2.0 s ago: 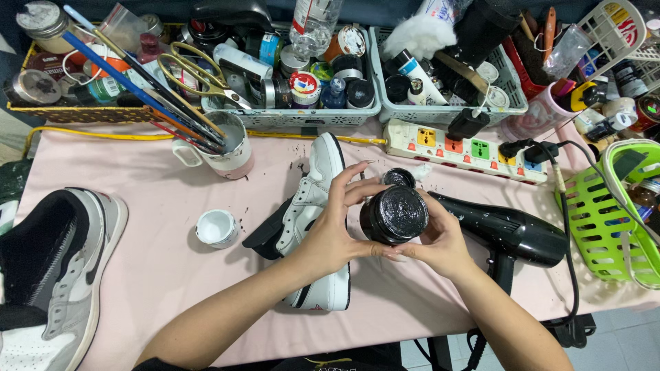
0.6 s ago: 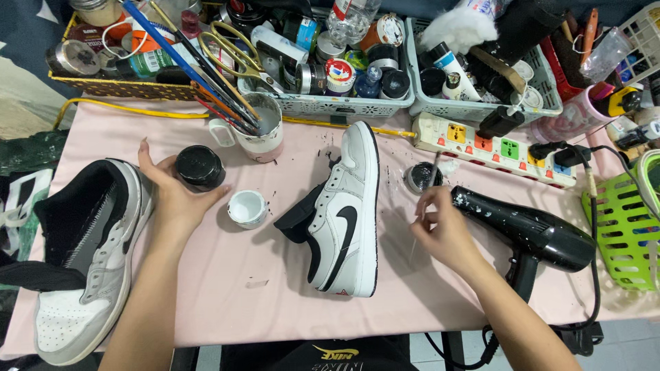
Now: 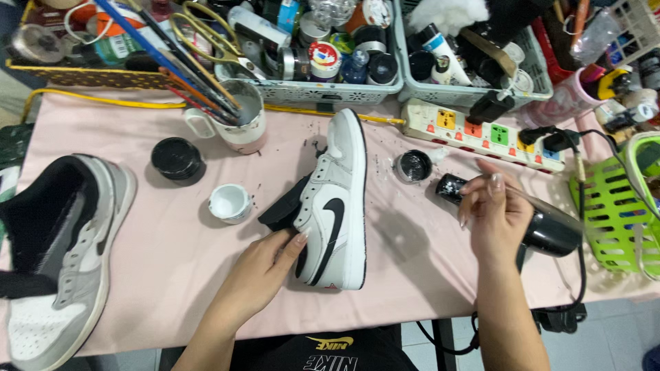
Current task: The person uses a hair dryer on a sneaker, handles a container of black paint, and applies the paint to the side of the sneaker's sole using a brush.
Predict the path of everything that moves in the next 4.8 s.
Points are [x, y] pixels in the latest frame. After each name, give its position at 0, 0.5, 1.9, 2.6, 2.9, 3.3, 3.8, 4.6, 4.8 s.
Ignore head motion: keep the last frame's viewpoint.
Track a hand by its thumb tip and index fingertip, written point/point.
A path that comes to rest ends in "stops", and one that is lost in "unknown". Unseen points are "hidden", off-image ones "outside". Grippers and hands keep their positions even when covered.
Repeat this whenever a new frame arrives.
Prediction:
clear-handled paintbrush: [493, 189] [493, 189] [447, 210] [404, 227] [401, 223] [376, 209] [367, 217] [369, 229] [363, 231]
small white cotton wad: [438, 156] [438, 156] [373, 200] [376, 207] [383, 209] [363, 198] [355, 197] [350, 187] [344, 189]
left hand: [300, 236]/[288, 257] [310, 227]/[303, 246] [388, 216]/[395, 204] [387, 226]/[398, 200] [379, 227]/[401, 198] [369, 208]/[388, 202] [355, 202]/[374, 199] [351, 198]/[369, 182] [344, 199]/[366, 188]
right hand: [495, 180]/[481, 166] [493, 181]/[495, 180] [392, 219]/[426, 214] [424, 256]/[423, 238] [410, 246]/[413, 243] [408, 250]/[399, 235] [389, 251]/[370, 249] [382, 265]/[383, 246] [379, 274]/[369, 258]

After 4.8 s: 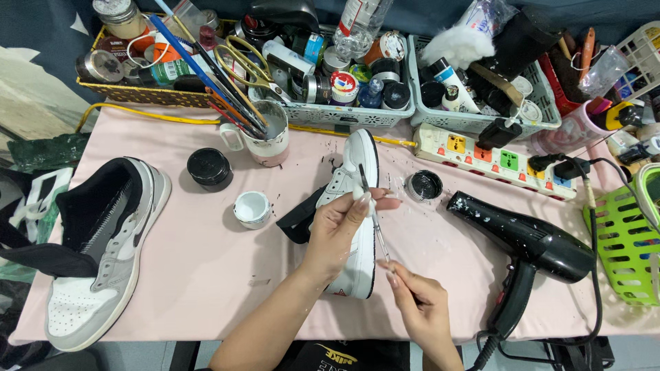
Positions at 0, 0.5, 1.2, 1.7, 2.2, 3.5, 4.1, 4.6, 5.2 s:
clear-handled paintbrush: [381, 235] [381, 248] [417, 247] [444, 231] [435, 217] [431, 253] [560, 216] [484, 181] [478, 180]
small white cotton wad: [364, 199] [360, 200] [327, 166] [182, 122] [264, 177] stops
grey and white Nike sneaker: [341, 211] [341, 211] [341, 211] [341, 211] [341, 211] [341, 211] [361, 202] stops
left hand: [365, 201]/[385, 193] [361, 198]/[382, 193] [328, 173]/[347, 156] [193, 139]/[164, 111] [205, 129]/[175, 100] [426, 246]/[437, 236] [347, 215]/[343, 194] [343, 215]/[333, 194] [342, 215]/[333, 195]
right hand: [393, 278]/[385, 263] [400, 283]/[390, 300] [423, 277]/[427, 260] [446, 269]/[439, 254] [440, 256]/[429, 242] [460, 272]/[447, 262] [539, 197]/[541, 204] [463, 170]/[467, 177] [454, 171]/[459, 175]

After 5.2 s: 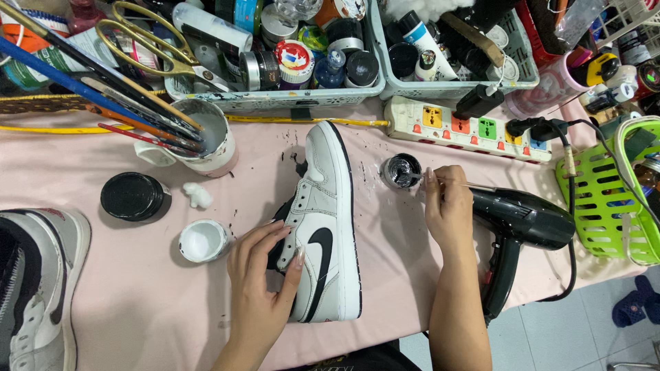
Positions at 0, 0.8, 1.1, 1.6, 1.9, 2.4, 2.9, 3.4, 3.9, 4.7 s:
clear-handled paintbrush: [457, 183] [479, 192] [466, 194] [483, 217] [464, 223] [452, 229] stops
left hand: [299, 258]/[285, 232] [297, 261]/[281, 235] [296, 263]/[281, 236] [305, 267]/[281, 234] [306, 266]/[288, 233] [312, 272]/[295, 242] [313, 273]/[299, 245] stops
right hand: [429, 173]/[434, 177] [480, 184]/[478, 190] [449, 182]/[450, 188] [478, 214]/[477, 220] [451, 221]/[455, 224] [429, 228]/[439, 225] [422, 229]/[433, 227] stops

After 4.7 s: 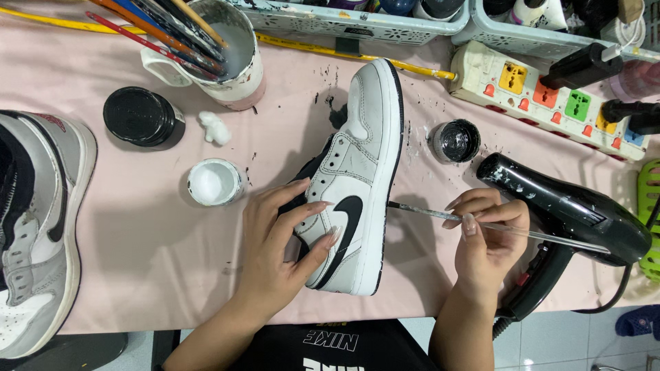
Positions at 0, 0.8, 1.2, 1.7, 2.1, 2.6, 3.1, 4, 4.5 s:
right hand: [465, 214]/[479, 218] [467, 212]/[484, 214] [462, 210]/[479, 212] [464, 210]/[481, 211] [463, 208]/[479, 209] [463, 209]/[480, 209] [462, 209]/[478, 209] [462, 204]/[477, 209] [465, 202]/[484, 203]

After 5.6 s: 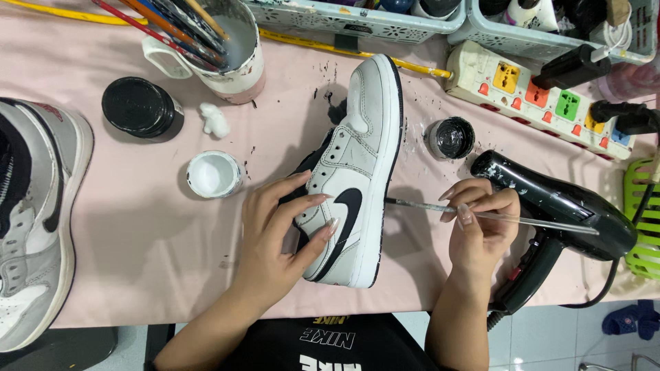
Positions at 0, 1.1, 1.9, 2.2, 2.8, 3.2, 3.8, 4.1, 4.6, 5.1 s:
clear-handled paintbrush: [492, 215] [489, 217] [489, 222] [489, 222] [490, 223] [493, 225] [492, 225] [490, 224] [490, 226] [493, 232]
left hand: [329, 232]/[321, 200] [323, 227]/[324, 170] stops

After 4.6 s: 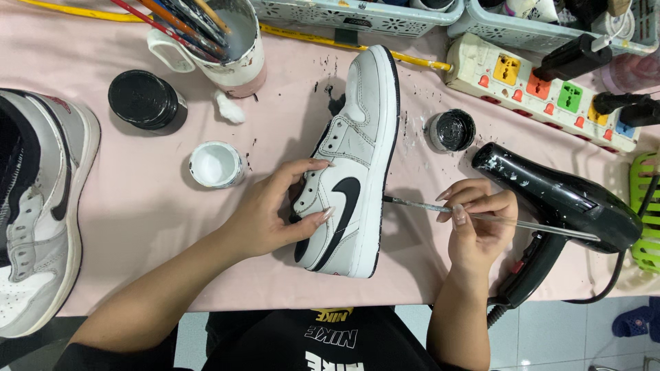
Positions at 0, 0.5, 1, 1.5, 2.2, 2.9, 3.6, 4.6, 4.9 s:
right hand: [456, 204]/[474, 205] [456, 206]/[477, 211] [458, 205]/[478, 208] [457, 205]/[474, 212] [456, 207]/[473, 208] [457, 205]/[475, 207] [458, 206]/[478, 208] [497, 200]/[499, 210] [474, 201]/[482, 213]

